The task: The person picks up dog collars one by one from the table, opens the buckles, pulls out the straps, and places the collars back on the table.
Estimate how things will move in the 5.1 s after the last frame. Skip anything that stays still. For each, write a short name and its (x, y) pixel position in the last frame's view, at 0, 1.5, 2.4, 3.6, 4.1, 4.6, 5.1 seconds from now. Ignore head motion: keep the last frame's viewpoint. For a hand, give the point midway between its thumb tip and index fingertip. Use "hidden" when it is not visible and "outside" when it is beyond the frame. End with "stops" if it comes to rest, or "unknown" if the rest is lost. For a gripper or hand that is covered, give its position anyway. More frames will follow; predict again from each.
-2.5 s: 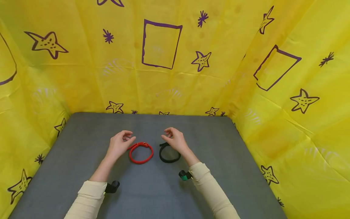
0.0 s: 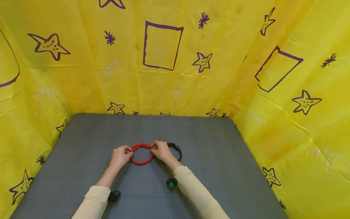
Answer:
red dog collar: (142, 154) (142, 154) (146, 141) (151, 136) (151, 137) stops
left hand: (128, 153) (129, 152) (133, 139) (137, 136) (139, 137) (140, 140) (140, 142)
right hand: (149, 150) (149, 149) (154, 137) (161, 135) (163, 137) stops

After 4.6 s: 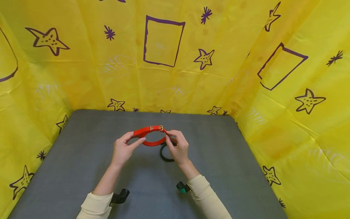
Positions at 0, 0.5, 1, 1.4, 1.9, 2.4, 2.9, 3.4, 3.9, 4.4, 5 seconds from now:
red dog collar: (152, 136) (153, 137) (153, 137) (153, 138) (153, 141) (152, 142) (151, 144) (152, 146) stops
left hand: (140, 138) (140, 140) (139, 139) (140, 141) (141, 142) (141, 139) (148, 142) (149, 145) stops
right hand: (164, 136) (164, 136) (161, 133) (158, 135) (158, 138) (157, 140) (156, 142) (155, 144) stops

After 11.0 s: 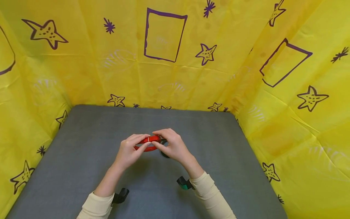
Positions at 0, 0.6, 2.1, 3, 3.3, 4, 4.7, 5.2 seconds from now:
right hand: (150, 140) (149, 142) (149, 140) (151, 136) (152, 136) (153, 134) (151, 135) (149, 136)

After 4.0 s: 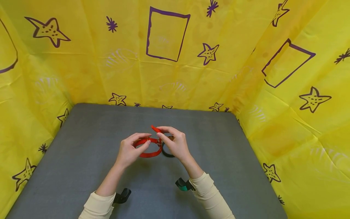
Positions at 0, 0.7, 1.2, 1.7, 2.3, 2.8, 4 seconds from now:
left hand: (147, 140) (151, 144) (152, 146) (152, 147) (152, 147) (152, 145) (151, 144)
right hand: (155, 133) (153, 134) (151, 136) (150, 138) (150, 138) (149, 140) (152, 142)

